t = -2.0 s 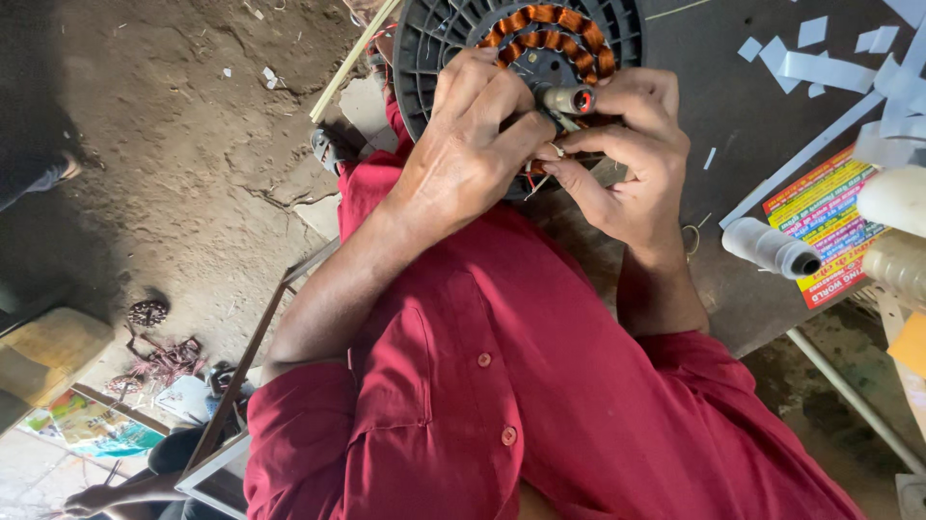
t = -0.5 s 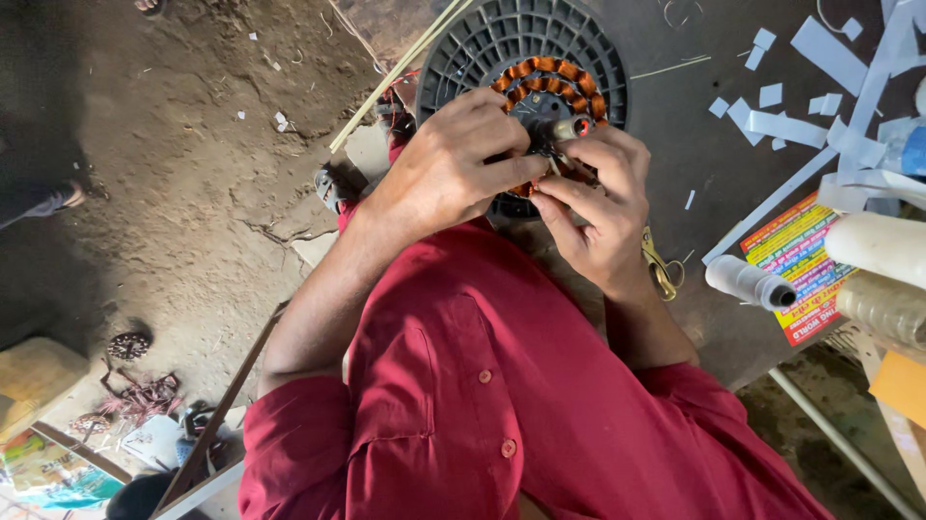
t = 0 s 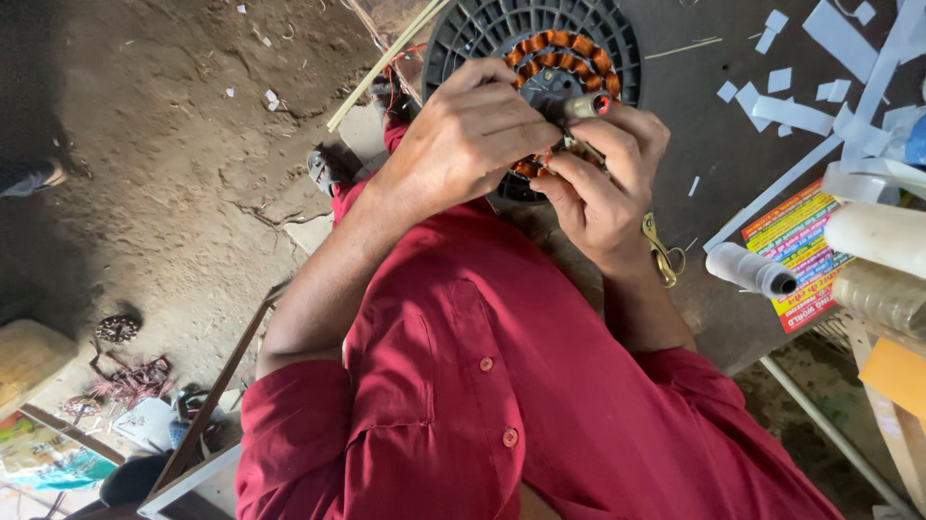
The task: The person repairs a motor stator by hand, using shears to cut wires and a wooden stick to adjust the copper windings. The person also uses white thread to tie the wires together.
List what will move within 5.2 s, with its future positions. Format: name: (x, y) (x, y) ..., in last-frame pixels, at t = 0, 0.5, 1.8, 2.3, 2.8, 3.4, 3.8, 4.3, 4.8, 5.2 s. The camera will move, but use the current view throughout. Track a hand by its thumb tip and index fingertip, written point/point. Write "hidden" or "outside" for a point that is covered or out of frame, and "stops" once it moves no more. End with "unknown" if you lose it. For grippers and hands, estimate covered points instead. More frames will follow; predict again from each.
motor stator with copper windings: (553, 101) (551, 97) (546, 100) (551, 99) (549, 101) (539, 88) (544, 92) stops
red and black lead wires: (602, 105) (592, 108) (589, 101) (594, 102) (587, 97) (581, 91) (587, 94) stops
left hand: (526, 151)/(547, 136) (526, 168)/(541, 154) (524, 161)/(533, 154) (529, 164)/(545, 154) (541, 171)/(549, 146) (542, 157)/(561, 131) (544, 149)/(559, 127) (540, 151)/(559, 122) (536, 148)/(562, 125) (538, 172)/(555, 154)
right hand: (528, 178)/(550, 160) (549, 196)/(560, 186) (552, 192)/(555, 177) (554, 186)/(561, 169) (561, 190)/(580, 163) (559, 170)/(567, 160) (544, 179)/(561, 160) (541, 177)/(554, 161) (554, 171)/(558, 163) (562, 186)/(565, 178)

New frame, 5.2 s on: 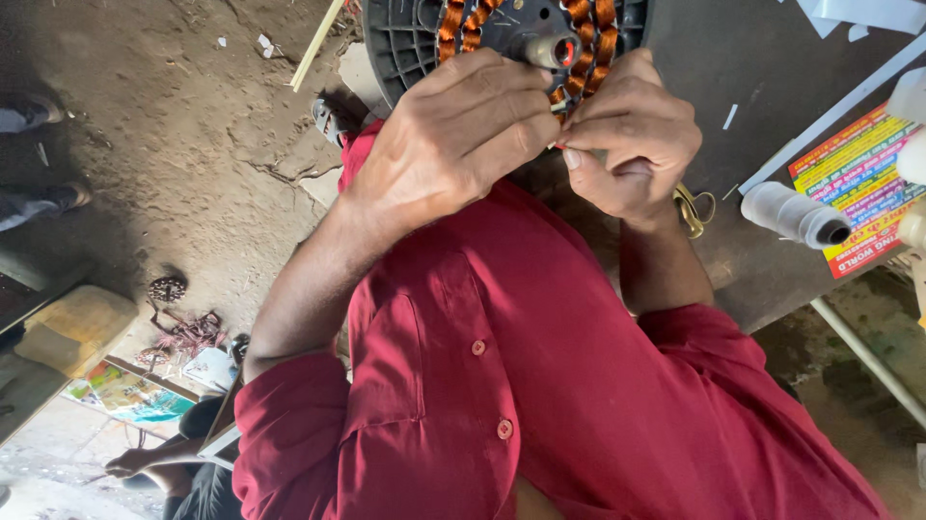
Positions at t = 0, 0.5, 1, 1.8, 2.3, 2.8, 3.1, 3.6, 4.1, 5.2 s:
motor stator with copper windings: (527, 36) (530, 46) (528, 47) (536, 58) (536, 68) (542, 49) (528, 55) (522, 85) stops
red and black lead wires: (566, 52) (568, 57) (570, 63) (579, 74) (579, 74) (590, 71) hidden hidden hidden (566, 93)
left hand: (524, 141)/(544, 118) (526, 140)/(544, 130) (522, 142)/(547, 116) (505, 160)/(448, 20) (523, 159)/(466, 12) (550, 139)/(549, 75) (573, 136)/(606, 97) (600, 143)/(602, 118) (585, 140)/(554, 98) (561, 84)/(565, 76)
right hand: (559, 152)/(564, 140) (559, 144)/(571, 130) (557, 141)/(570, 120) (563, 159)/(649, 86) (557, 143)/(586, 66) (569, 108)/(591, 60) (580, 99)/(597, 62) (574, 101)/(593, 69) (559, 96)/(568, 71) (553, 89)/(563, 73)

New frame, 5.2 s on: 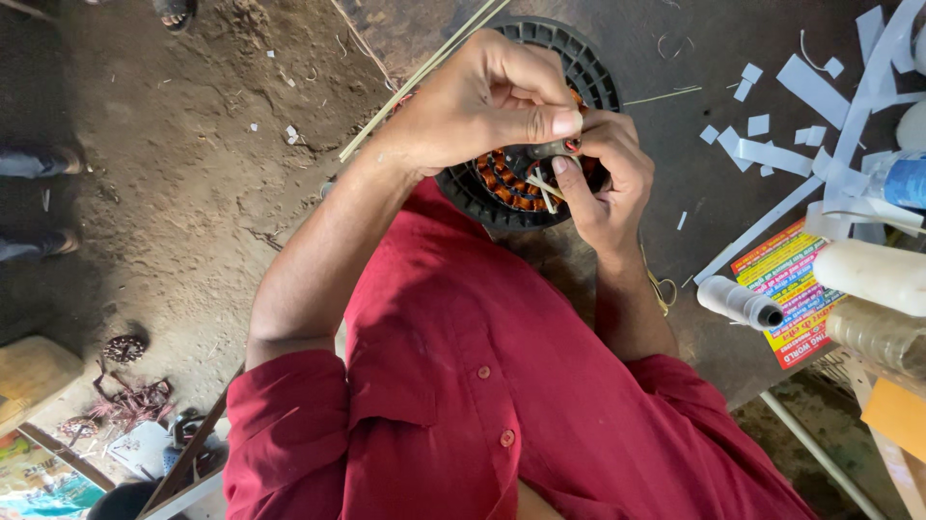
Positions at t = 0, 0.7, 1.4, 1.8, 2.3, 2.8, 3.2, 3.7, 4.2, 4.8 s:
motor stator with copper windings: (532, 149) (532, 154) (528, 155) hidden hidden hidden hidden (534, 133) (544, 121) (546, 137)
red and black lead wires: (573, 143) (574, 156) (578, 169) (574, 158) (579, 164) (579, 164) (588, 161) (598, 120) (595, 123) (591, 127)
left hand: (574, 129)/(574, 129) (596, 149)/(570, 136) (601, 150)/(568, 116) (603, 133)/(570, 109) (607, 130)/(568, 109) (604, 137)/(596, 110) (611, 138)/(590, 115) (615, 135)/(614, 142) (573, 173)/(588, 148) (603, 142)/(587, 136)
right hand: (556, 156)/(564, 146) (558, 157)/(564, 140) (560, 170)/(570, 144) (558, 172)/(571, 158) (550, 199)/(561, 174) (571, 183)/(562, 169) (543, 184)/(562, 183) (553, 161)/(574, 143) (577, 174)/(584, 151) (558, 167)/(570, 146)

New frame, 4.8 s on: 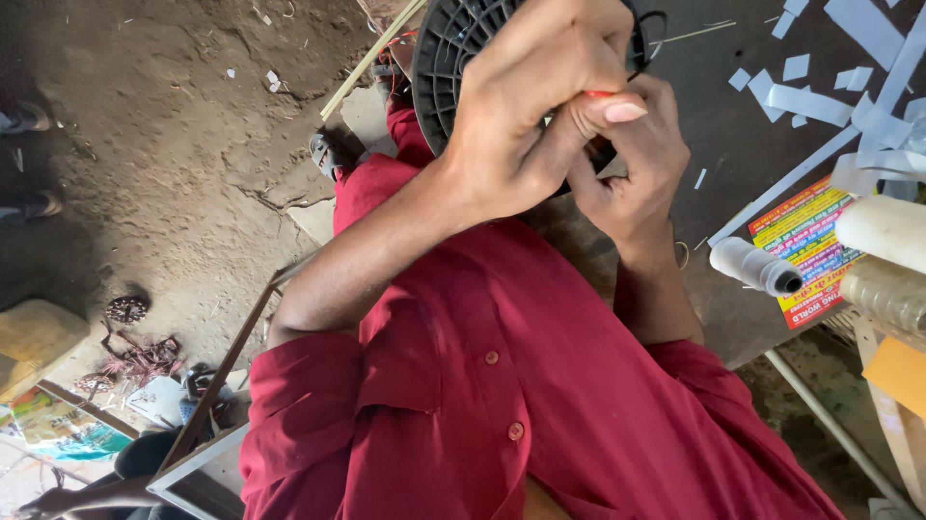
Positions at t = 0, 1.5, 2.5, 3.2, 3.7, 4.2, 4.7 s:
motor stator with copper windings: (557, 94) hidden hidden (620, 63) (654, 75) (687, 43) (687, 43)
spool of white thread: (752, 266) (752, 266) (752, 266) (752, 266) (752, 266) (752, 266) (727, 210)
red and black lead wires: (615, 87) (671, 98) (664, 90) (698, 67) (724, 50) outside outside
left hand: (631, 107)/(611, 100) (669, 119)/(649, 108) (655, 103)/(641, 85) (639, 141)/(689, 65) (720, 56)/(672, 77) (605, 185)/(588, 75) (628, 137)/(614, 31)
right hand: (569, 129)/(585, 104) (601, 136)/(615, 108) (586, 127)/(613, 103) (564, 146)/(600, 92) (562, 153)/(624, 72) (714, 197)/(821, 142) (780, 262)/(802, 233)

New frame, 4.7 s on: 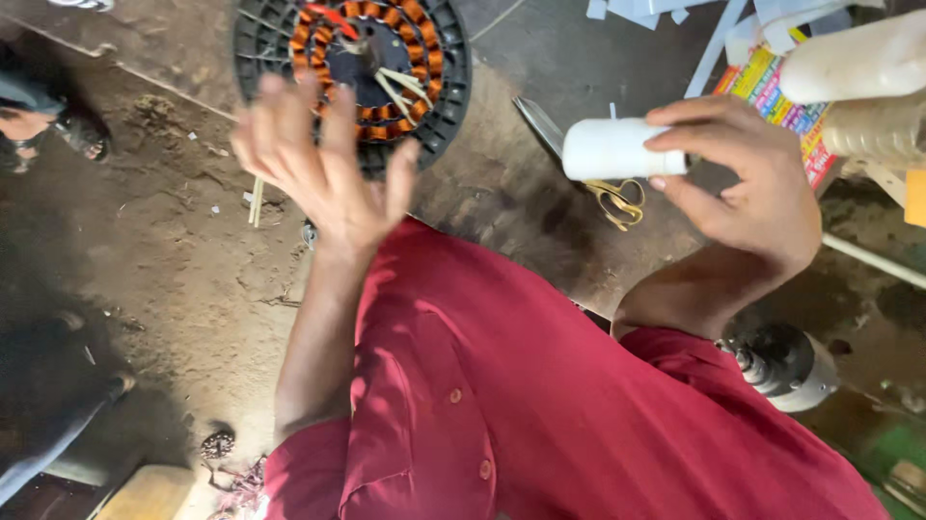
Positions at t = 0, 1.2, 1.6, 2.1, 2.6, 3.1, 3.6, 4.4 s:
spool of white thread: (622, 149) (573, 215) (564, 208) (611, 121) (612, 66) stops
brass-handled shears: (590, 181) (590, 181) (590, 181) (590, 181) (590, 181) (551, 145) (566, 174) (574, 98)
left hand: (434, 149)/(353, 76) (487, 200)/(492, 183) (523, 204)/(522, 197) (445, 201)/(446, 207) (510, 215)/(500, 221) (384, 212)/(385, 224) (304, 259)/(310, 268) (357, 380)/(349, 376)
right hand: (667, 188)/(668, 155) (594, 253)/(527, 162) (583, 244)/(523, 144) (595, 152)/(603, 96) (597, 113)/(648, 61) (569, 196)/(576, 189) (583, 208)/(589, 217) (579, 110)/(581, 138)

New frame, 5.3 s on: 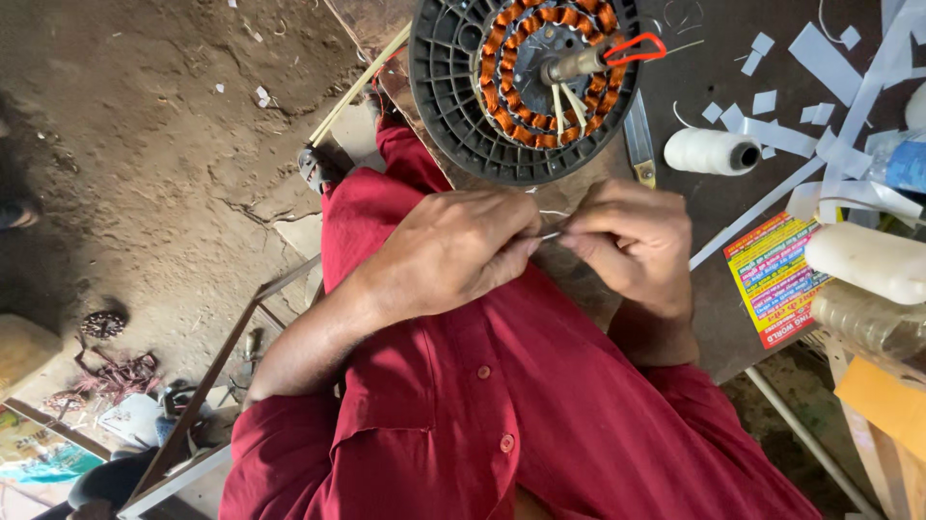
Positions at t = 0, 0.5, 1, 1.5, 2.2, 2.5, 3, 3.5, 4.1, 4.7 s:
motor stator with copper windings: (551, 72) (550, 106) (544, 115) (545, 111) (553, 98) (558, 95) (560, 88) (548, 90) (572, 67) (572, 67)
cut length of white thread: (550, 234) (588, 126) (565, 148) hidden hidden hidden hidden hidden (603, 92) (546, 149)
left hand: (529, 251)/(518, 231) (537, 182)/(522, 28) (522, 177)/(529, 39) (525, 184)/(522, 51) (518, 149)/(524, 115) (527, 148)/(534, 134) (534, 143)/(534, 139) (521, 149)/(518, 142) (525, 126)/(529, 123) (580, 125)/(574, 127)
right hand: (568, 231)/(574, 221) (605, 121)/(599, 102) (581, 142)/(586, 133) (567, 145)/(577, 132) (584, 150)/(590, 129) (572, 143)/(583, 123) (592, 137)/(595, 124) (601, 143)/(596, 123) (628, 155)/(641, 125) (597, 136)/(611, 129)

